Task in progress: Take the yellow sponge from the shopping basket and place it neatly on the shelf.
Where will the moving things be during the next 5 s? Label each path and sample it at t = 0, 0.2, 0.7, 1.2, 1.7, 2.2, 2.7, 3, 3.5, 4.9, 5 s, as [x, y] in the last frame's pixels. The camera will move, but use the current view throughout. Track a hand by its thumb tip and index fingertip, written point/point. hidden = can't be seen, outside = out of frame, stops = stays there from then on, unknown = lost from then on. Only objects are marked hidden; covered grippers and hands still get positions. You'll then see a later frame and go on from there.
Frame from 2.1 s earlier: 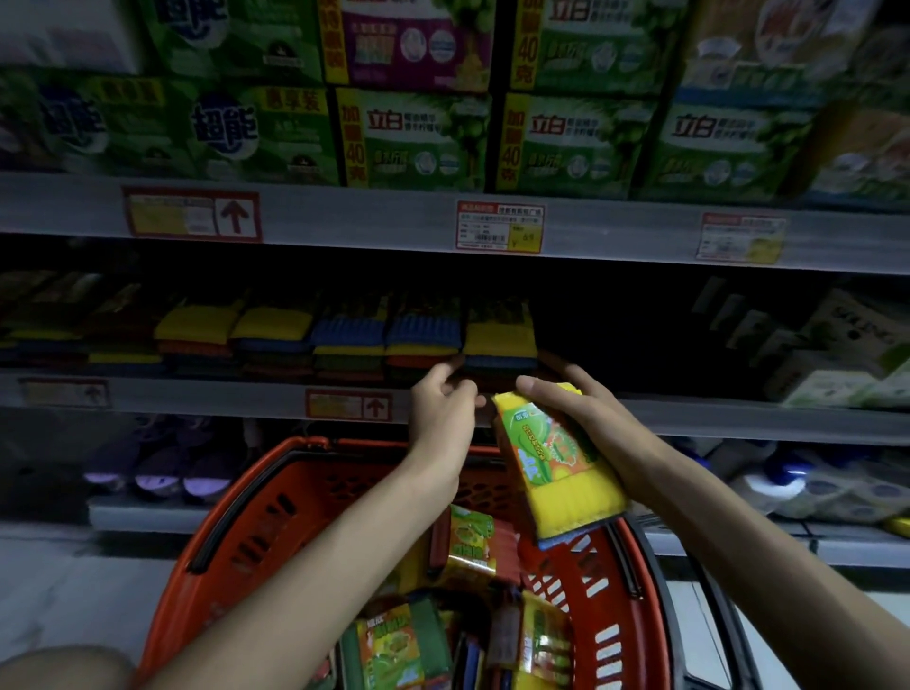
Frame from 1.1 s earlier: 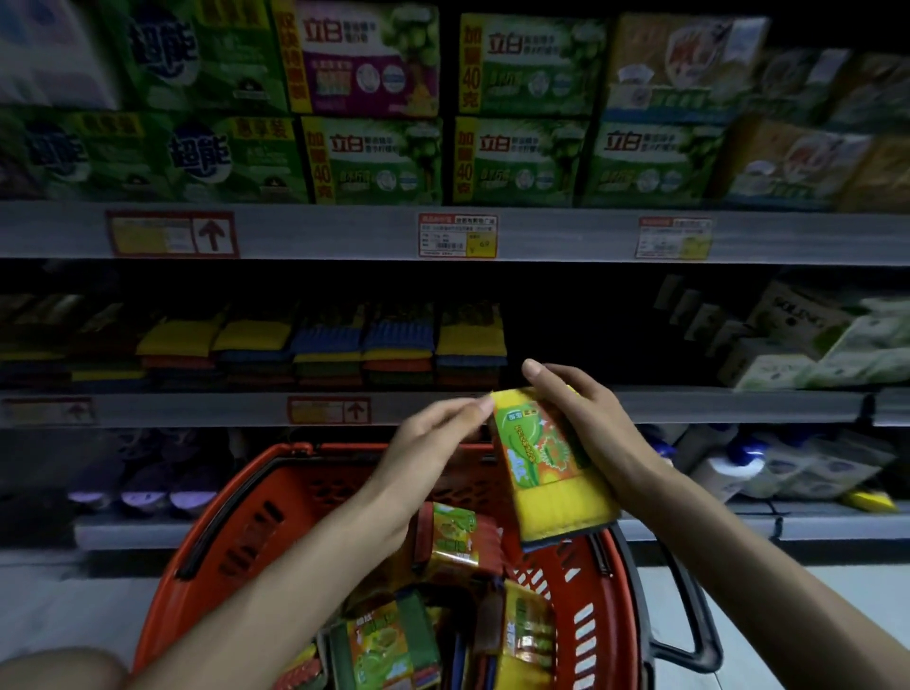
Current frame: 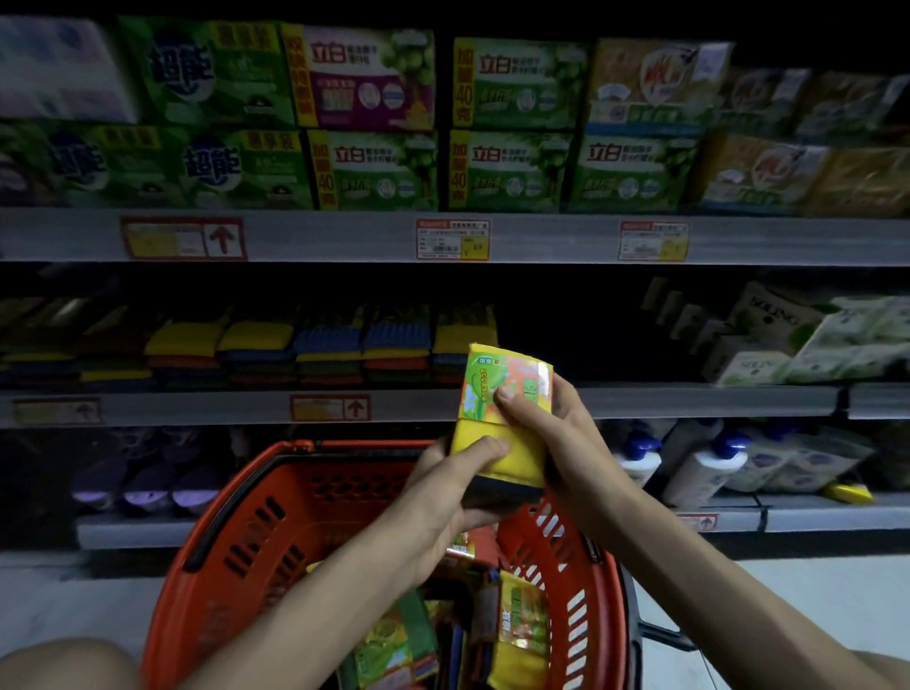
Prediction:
yellow sponge pack: [503, 423] [501, 423] [498, 403] [504, 421] [521, 418] [548, 406] [552, 361] [555, 332] [541, 329] [532, 342] [532, 342]
left hand: [513, 449]/[496, 438] [504, 454]/[496, 439] [493, 451]/[449, 389] [504, 466]/[479, 398] [523, 439]/[492, 404] [541, 439]/[502, 410] [543, 382]/[517, 386] [545, 348]/[525, 359] [536, 375]/[506, 359] [470, 379]/[473, 381] [468, 374]/[469, 379]
right hand: [497, 400]/[512, 374] [498, 403]/[523, 361] [536, 381]/[525, 352] [563, 394]/[547, 355] [534, 421]/[548, 377] [555, 408]/[592, 349] [584, 396]/[589, 384] [581, 377]/[584, 366] [572, 352]/[571, 355] [544, 376]/[543, 385] [540, 376]/[536, 386]

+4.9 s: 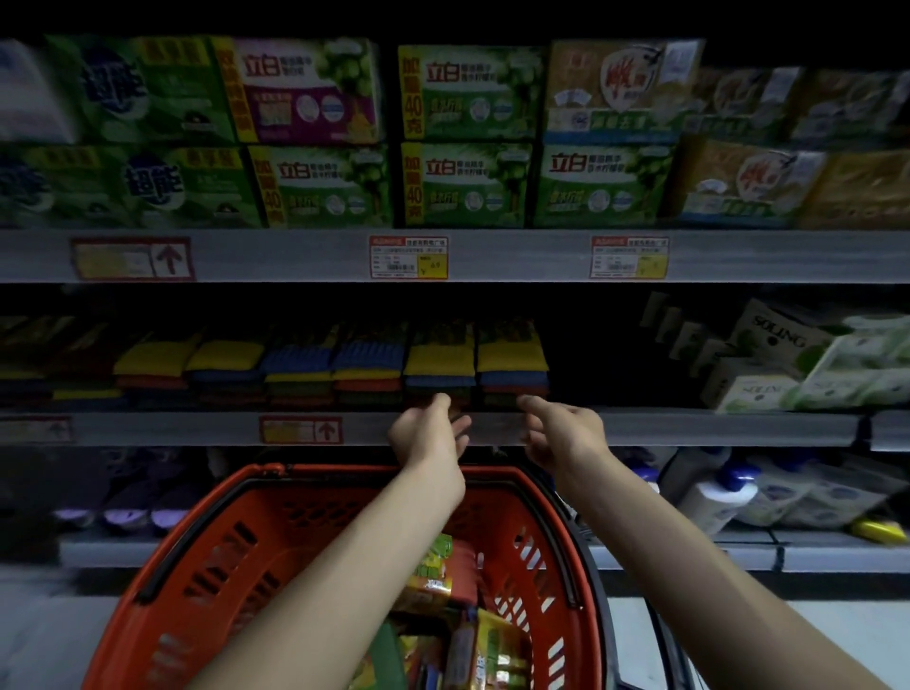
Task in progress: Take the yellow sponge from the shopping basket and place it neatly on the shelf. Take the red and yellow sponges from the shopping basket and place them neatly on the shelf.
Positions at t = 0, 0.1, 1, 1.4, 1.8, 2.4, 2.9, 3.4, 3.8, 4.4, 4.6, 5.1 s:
red sponge pack: [444, 572] [444, 572] [444, 572] [444, 572] [444, 572] [424, 569] [416, 568] [358, 514] [379, 541] [434, 543] [444, 527] [491, 466]
yellow sponge pack: [491, 653] [491, 653] [491, 653] [491, 653] [491, 653] outside outside [493, 622] [522, 649] outside outside [556, 616]
left hand: [441, 403]/[445, 406] [439, 398]/[441, 402] [443, 395]/[442, 397] [446, 412]/[448, 411] [394, 505]/[390, 515] [425, 561]/[394, 574] [422, 582]/[397, 560] [349, 516]/[350, 459] [361, 576]/[371, 479] [431, 594]/[417, 495] [438, 573]/[423, 476] [481, 504]/[461, 447]
right hand: [521, 401]/[520, 410] [516, 401]/[512, 411] [512, 394]/[514, 399] [505, 404]/[501, 410] [451, 522]/[452, 529] outside/[475, 657] outside/[477, 592] [462, 619]/[501, 517] [484, 608]/[505, 558] [462, 602]/[481, 540] [475, 592]/[490, 511] [532, 508]/[540, 472]

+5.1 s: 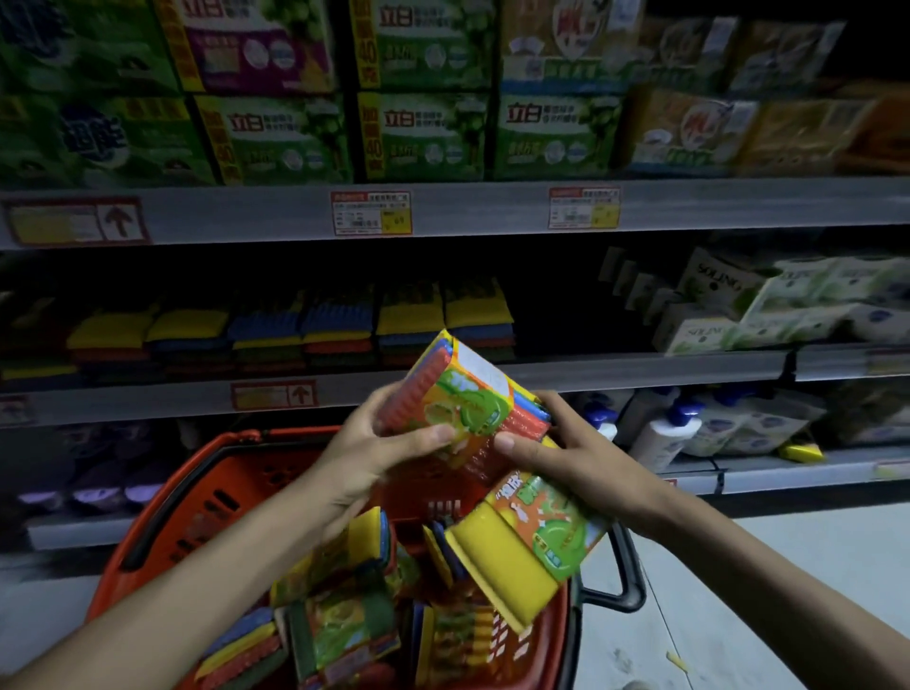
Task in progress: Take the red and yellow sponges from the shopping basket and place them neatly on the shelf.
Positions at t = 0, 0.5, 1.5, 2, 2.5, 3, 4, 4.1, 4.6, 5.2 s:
red sponge pack: [464, 407] [469, 390] [577, 299] [551, 308] [545, 315] stops
yellow sponge pack: [528, 538] [567, 517] [616, 445] [589, 434] [583, 432] [617, 423] [650, 316] [645, 309] [624, 294] [618, 312]
left hand: [456, 442]/[435, 396] [493, 426]/[453, 390] [564, 325]/[550, 332] [534, 350]/[525, 330] [531, 345]/[522, 334] [603, 373]/[593, 381] [644, 322]/[615, 338] [638, 316]/[611, 334] [610, 335]/[617, 334] [590, 348]/[602, 351]
right hand: [503, 443]/[509, 413] [540, 429]/[532, 388] [594, 380]/[608, 320] [562, 373]/[572, 338] [557, 370]/[565, 335] [614, 347]/[619, 319] [677, 343]/[681, 335] [670, 337]/[677, 325] [654, 313]/[657, 315] [655, 340]/[651, 326]

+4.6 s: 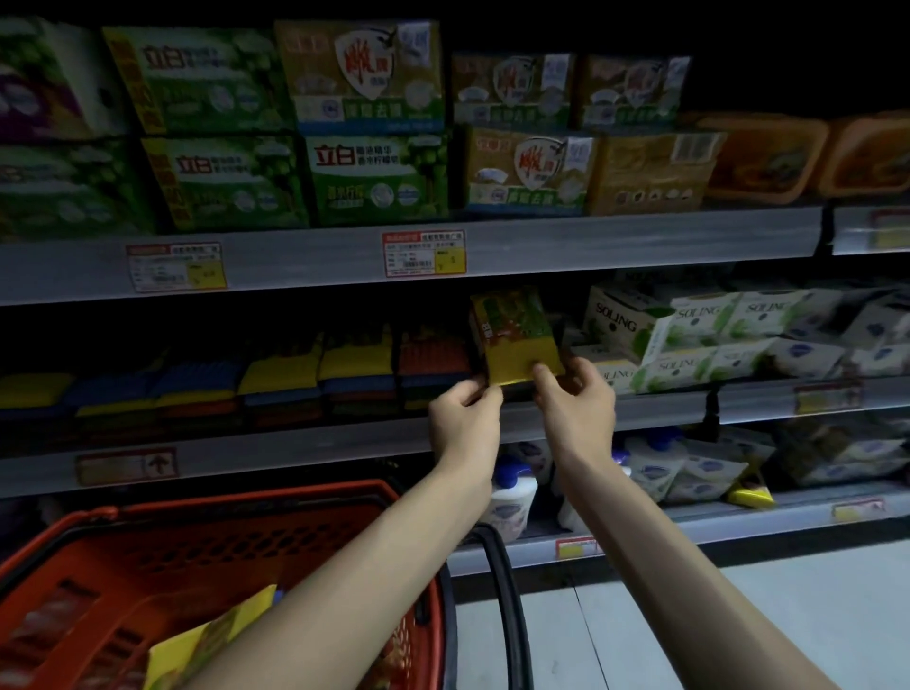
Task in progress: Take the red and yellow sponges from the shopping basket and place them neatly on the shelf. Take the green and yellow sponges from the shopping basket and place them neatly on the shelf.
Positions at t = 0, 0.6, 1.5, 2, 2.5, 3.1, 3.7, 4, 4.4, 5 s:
yellow sponge pack: [515, 339] [513, 358] [510, 365] stops
yellow sponge pack: hidden hidden hidden hidden [232, 636] [232, 636] [224, 635] [217, 632] [272, 627] [307, 649]
left hand: [493, 386]/[499, 385] [474, 401]/[487, 404] [432, 393]/[424, 404] [428, 395]/[426, 404] [297, 484]/[298, 477] [89, 680]/[110, 605] outside/[111, 651] outside/[135, 676] outside/[184, 689] outside/[211, 666]
right hand: [536, 360]/[542, 362] [544, 390]/[541, 373] [512, 386]/[521, 389] [499, 390]/[509, 389] [331, 477]/[355, 461] [209, 678]/[239, 647] [196, 638]/[254, 639] [188, 636]/[268, 603] [246, 636]/[299, 588] [264, 661]/[353, 599]

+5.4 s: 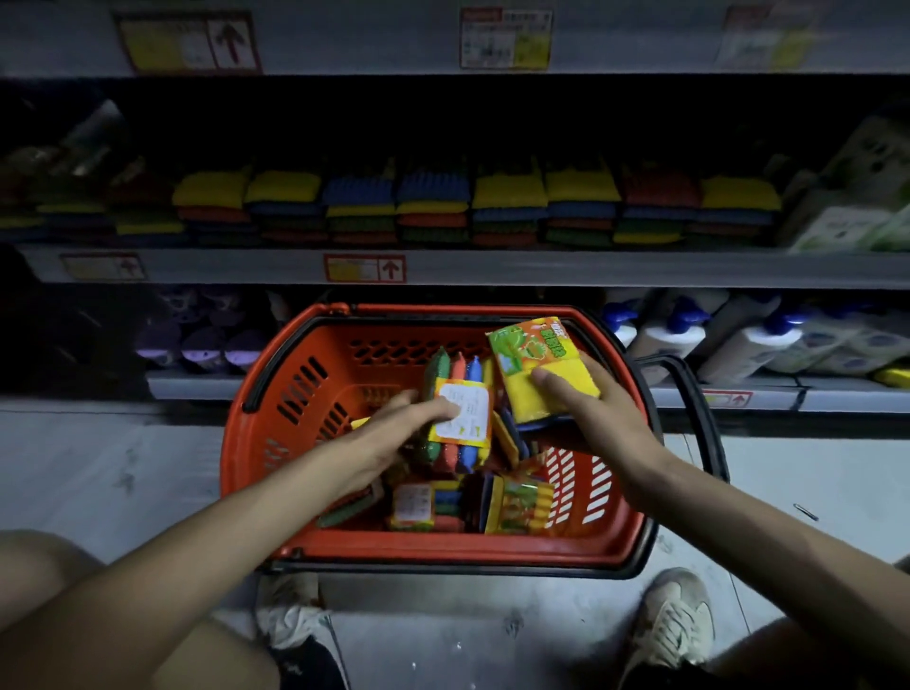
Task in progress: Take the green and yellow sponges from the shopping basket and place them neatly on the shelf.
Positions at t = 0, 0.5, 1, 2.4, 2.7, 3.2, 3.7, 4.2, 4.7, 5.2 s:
green sponge pack: [458, 413] [453, 388] [455, 340] [499, 345] [500, 326] [520, 321] [609, 250] [763, 195] [821, 143] [786, 143]
yellow sponge pack: [543, 371] [533, 369] [563, 360] [619, 443] [639, 426] [649, 419] [697, 394] [812, 360] [843, 306] [805, 288]
left hand: [465, 407]/[447, 406] [490, 390]/[473, 381] [478, 395]/[433, 302] [511, 349]/[473, 306] [496, 319]/[467, 287] [532, 315]/[501, 265] [625, 292]/[562, 265] [769, 232]/[705, 239] [759, 159]/[780, 170] [722, 205]/[703, 181]
right hand: [537, 373]/[551, 350] [517, 370]/[556, 348] [559, 342]/[596, 315] [551, 371]/[533, 336] [573, 345]/[549, 306] [570, 342]/[562, 302] [669, 289]/[651, 294] [827, 238]/[810, 227] [840, 210]/[897, 159] [824, 182]/[828, 151]

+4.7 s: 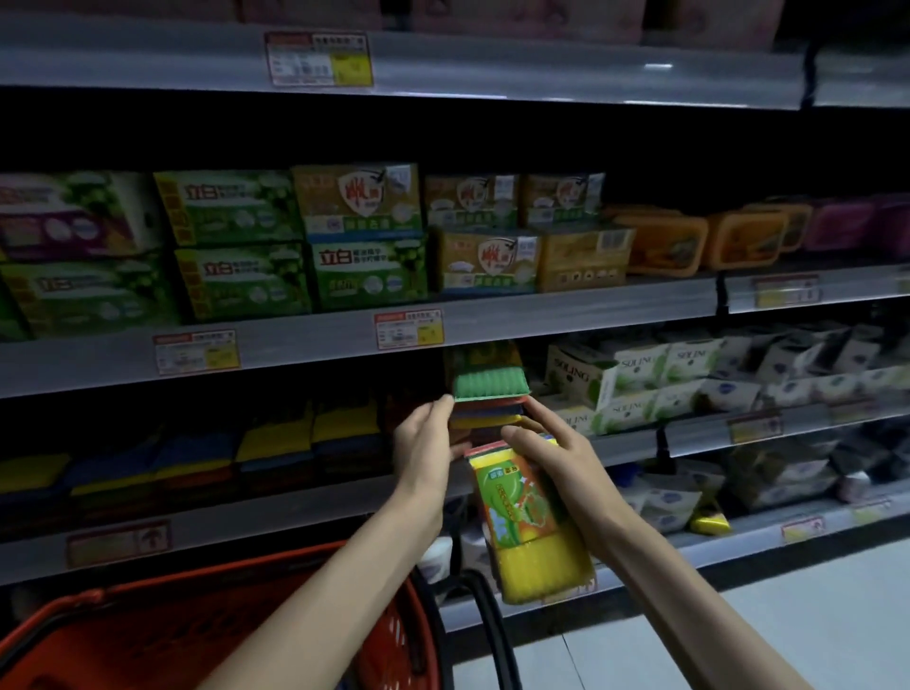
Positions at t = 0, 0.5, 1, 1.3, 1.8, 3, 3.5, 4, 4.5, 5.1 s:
yellow sponge pack: [530, 522] [525, 497] [536, 499] [513, 511] [348, 542] [388, 406] [412, 393] stops
left hand: [448, 401]/[465, 408] [451, 429]/[442, 407] [448, 422]/[439, 415] [448, 434]/[467, 440] [318, 555]/[323, 525] [362, 414]/[361, 433] [366, 416]/[377, 420] [390, 436]/[350, 440] [407, 436]/[403, 445] [400, 430]/[400, 438]
right hand: [502, 440]/[505, 408] [487, 418]/[509, 382] [501, 416]/[536, 379] [497, 412]/[504, 427] [338, 494]/[370, 486] [423, 454]/[422, 424] [423, 440]/[447, 399] [453, 435]/[451, 417] [487, 412]/[480, 427] [495, 407]/[502, 409]

